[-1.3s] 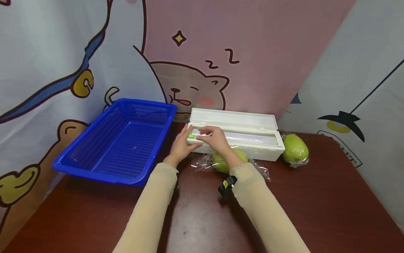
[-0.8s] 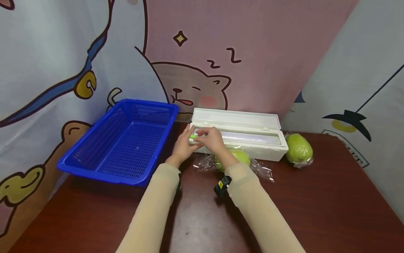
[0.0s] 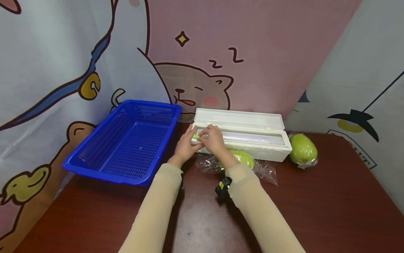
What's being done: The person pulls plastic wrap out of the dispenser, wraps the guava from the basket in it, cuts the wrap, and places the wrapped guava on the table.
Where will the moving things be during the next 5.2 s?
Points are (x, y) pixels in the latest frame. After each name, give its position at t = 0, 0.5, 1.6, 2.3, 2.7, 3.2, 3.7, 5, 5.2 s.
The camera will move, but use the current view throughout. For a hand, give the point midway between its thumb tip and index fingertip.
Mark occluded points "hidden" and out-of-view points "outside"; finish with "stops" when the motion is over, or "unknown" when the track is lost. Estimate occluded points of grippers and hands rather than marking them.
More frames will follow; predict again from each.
green slide cutter: (196, 136) (202, 137) (209, 138) (213, 139) (219, 139) (225, 140) (234, 140) (241, 141) (242, 142)
right hand: (202, 138) (208, 138) (215, 139) (219, 140) (225, 141) (232, 141) (241, 142) (248, 143) (251, 143)

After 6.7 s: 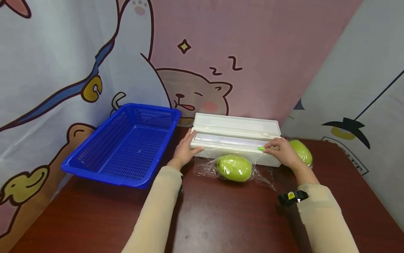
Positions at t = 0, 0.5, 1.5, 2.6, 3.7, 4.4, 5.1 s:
green slide cutter: (261, 148) (262, 148) (278, 151) (284, 152) hidden (283, 152) (284, 152)
right hand: (269, 150) (270, 150) (286, 153) (292, 152) (284, 157) (288, 161) (287, 184)

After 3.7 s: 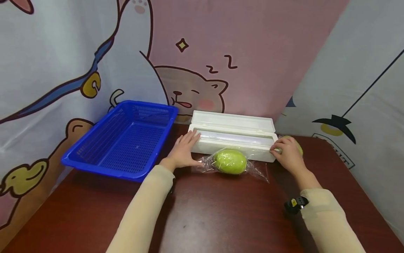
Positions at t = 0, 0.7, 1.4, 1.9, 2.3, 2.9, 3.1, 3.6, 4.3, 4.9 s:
green guava: (230, 161) (232, 160) (230, 160) (231, 162) (237, 168) stops
clear plastic wrap sheet: (232, 162) (237, 163) (236, 162) (236, 163) (237, 168) stops
left hand: (207, 149) (232, 151) (231, 157) (231, 158) (238, 164) (240, 164) (236, 161) (217, 164) (228, 156) (238, 166)
right hand: (276, 151) (280, 156) (279, 177) (271, 174) (263, 162) (247, 163) (245, 169) (247, 169) (241, 170) (239, 168)

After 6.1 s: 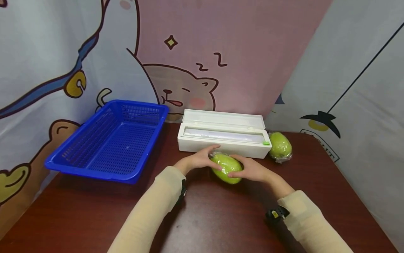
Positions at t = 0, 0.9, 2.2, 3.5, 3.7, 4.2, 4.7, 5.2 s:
green guava: (227, 169) (223, 169) (228, 168) (227, 160) (229, 160) (236, 153) (249, 148) (261, 143)
clear plastic wrap sheet: (227, 168) (223, 168) (228, 168) (227, 161) (229, 160) (236, 154) (249, 149) (261, 143)
left hand: (226, 157) (222, 164) (226, 155) (229, 150) (231, 149) (236, 144) (247, 140) (258, 137)
right hand: (232, 166) (232, 169) (236, 165) (236, 163) (239, 161) (247, 155) (262, 150) (271, 144)

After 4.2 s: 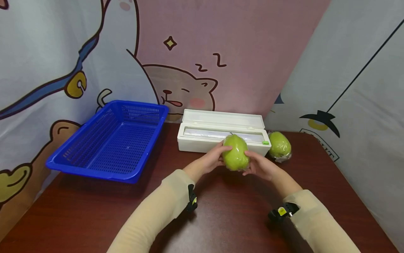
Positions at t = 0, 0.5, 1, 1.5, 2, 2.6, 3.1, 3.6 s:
green guava: (235, 153) (248, 148) (260, 142) (282, 137) (303, 141) (307, 149) (306, 150) (306, 156)
clear plastic wrap sheet: (235, 153) (248, 148) (260, 142) (282, 137) (303, 141) (307, 149) (306, 150) (306, 157)
left hand: (236, 144) (247, 140) (257, 137) (280, 138) (302, 147) (310, 158) (315, 160) (309, 164)
right hand: (246, 155) (261, 149) (271, 144) (296, 139) (317, 144) (322, 152) (320, 153) (323, 160)

